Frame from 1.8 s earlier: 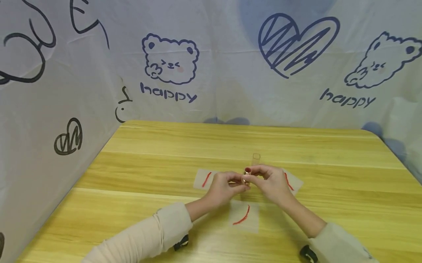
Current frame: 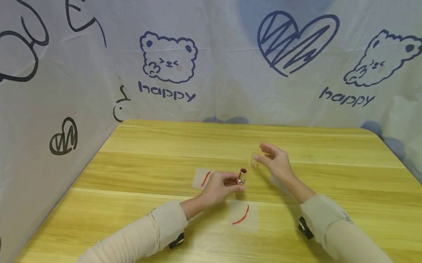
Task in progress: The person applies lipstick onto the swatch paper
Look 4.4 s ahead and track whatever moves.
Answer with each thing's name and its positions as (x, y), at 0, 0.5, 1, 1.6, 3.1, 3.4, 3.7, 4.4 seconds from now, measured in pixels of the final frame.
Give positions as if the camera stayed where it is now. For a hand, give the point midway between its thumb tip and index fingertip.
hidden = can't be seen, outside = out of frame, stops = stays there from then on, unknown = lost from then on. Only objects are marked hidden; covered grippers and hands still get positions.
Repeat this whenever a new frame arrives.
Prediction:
clear lipstick cap: (254, 160) (254, 160) (254, 159) (256, 156) (257, 173) (256, 172) (257, 170) (252, 163)
right hand: (254, 149) (251, 158) (251, 162) (252, 159) (252, 172) (251, 172) (251, 168) (248, 161)

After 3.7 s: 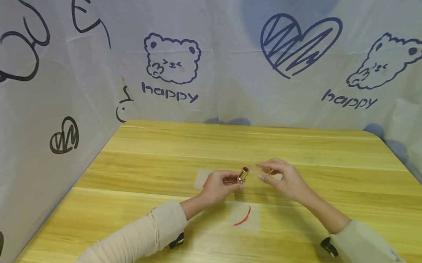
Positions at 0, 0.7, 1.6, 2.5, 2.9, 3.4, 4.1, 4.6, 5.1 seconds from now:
gold tube of red lipstick: (243, 176) (245, 177) (248, 174) (247, 174) (247, 173) (246, 170) (247, 162) stops
clear lipstick cap: (259, 171) (255, 164) (252, 164) (250, 167) (249, 166) (249, 163) (249, 155) stops
left hand: (240, 179) (242, 181) (246, 177) (246, 176) (246, 176) (245, 171) (245, 162) stops
right hand: (254, 169) (251, 162) (247, 162) (245, 164) (245, 162) (246, 158) (245, 151) stops

